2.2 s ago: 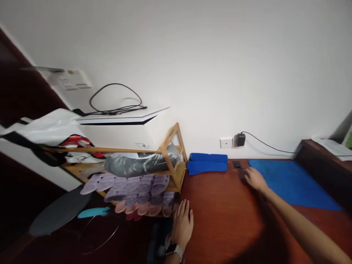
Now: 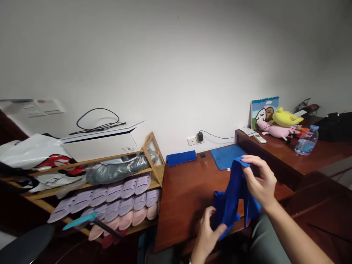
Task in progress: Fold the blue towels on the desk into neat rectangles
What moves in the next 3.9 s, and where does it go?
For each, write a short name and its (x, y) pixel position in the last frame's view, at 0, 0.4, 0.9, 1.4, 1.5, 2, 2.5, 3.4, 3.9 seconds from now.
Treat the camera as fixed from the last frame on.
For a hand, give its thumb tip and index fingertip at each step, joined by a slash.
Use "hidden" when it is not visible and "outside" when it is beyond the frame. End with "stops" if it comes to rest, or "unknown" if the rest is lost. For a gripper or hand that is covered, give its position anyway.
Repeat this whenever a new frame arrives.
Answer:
dark blue towel: (233, 197) (239, 199) (230, 199) (206, 167) (209, 171) (212, 197) (215, 201) stops
left hand: (223, 221)/(217, 209) (216, 216)/(216, 219) (170, 204)/(169, 206) (139, 178)/(138, 177) (140, 195)/(139, 193) (168, 237)/(171, 231) (166, 249)/(171, 239) (169, 221)/(165, 211) (181, 193)/(180, 186)
right hand: (245, 165)/(241, 162) (274, 148)/(274, 143) (291, 148)/(293, 145) (279, 139)/(278, 139) (280, 150)/(278, 151) (268, 191)/(266, 191) (271, 196)/(270, 196) (242, 195)/(240, 186) (241, 192)/(241, 185)

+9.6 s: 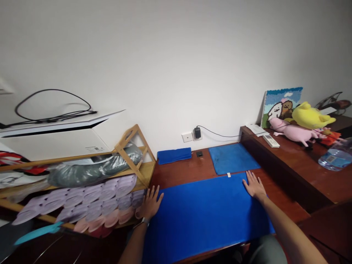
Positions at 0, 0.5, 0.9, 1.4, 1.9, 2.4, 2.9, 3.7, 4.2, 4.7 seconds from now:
left hand: (162, 194)/(158, 186) (158, 196)/(155, 188) (232, 189)/(230, 178) (171, 198)/(165, 190) (161, 202)/(156, 193) (161, 199)/(156, 192) (214, 196)/(212, 185) (156, 224)/(152, 211) (164, 214)/(164, 202) (154, 199)/(148, 193)
right hand: (243, 179)/(247, 172) (243, 179)/(246, 171) (243, 179)/(247, 172) (244, 181)/(248, 173) (243, 180)/(247, 172) (253, 194)/(252, 184) stops

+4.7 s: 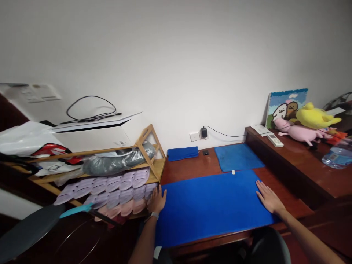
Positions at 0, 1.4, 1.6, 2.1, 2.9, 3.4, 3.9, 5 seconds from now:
left hand: (165, 191)/(160, 186) (272, 208)/(266, 193) (256, 211)/(249, 196) (167, 229)/(160, 217) (172, 194)/(170, 187) (172, 191)/(167, 185) stops
right hand: (257, 193)/(255, 183) (262, 205)/(258, 191) (262, 204)/(259, 191) (264, 207)/(261, 193) (264, 208)/(260, 194) (261, 202)/(258, 195) (190, 191)/(189, 182) (247, 179)/(249, 172)

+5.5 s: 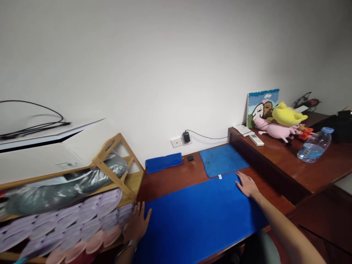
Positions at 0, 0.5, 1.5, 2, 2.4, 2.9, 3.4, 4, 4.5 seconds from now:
dark blue towel: (199, 217) (199, 217) (199, 219) (197, 228) (156, 251) (157, 255) (159, 249) outside outside
right hand: (236, 181)/(236, 173) (236, 179)/(236, 171) (240, 174)/(236, 173) (235, 173)/(233, 170) (170, 174)/(170, 174) (140, 216)/(136, 216) (138, 215)/(136, 215) (167, 193)/(171, 186) (223, 183)/(222, 174)

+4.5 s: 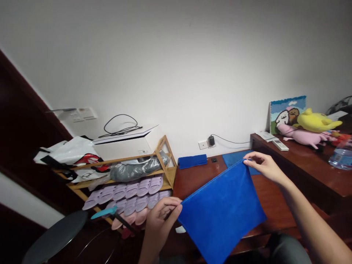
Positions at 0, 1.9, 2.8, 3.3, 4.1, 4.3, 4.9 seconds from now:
dark blue towel: (221, 213) (213, 208) stops
left hand: (179, 206)/(177, 208) (182, 227)/(184, 225) (194, 190)/(191, 184) (192, 193)/(190, 185) (206, 192)/(205, 184) (196, 193)/(194, 185) (215, 196)/(213, 187)
right hand: (245, 162)/(244, 160) (224, 187)/(226, 179) (224, 188)/(226, 180) (224, 188)/(225, 180) (224, 189)/(225, 180) (224, 189)/(226, 180) (229, 204)/(231, 193)

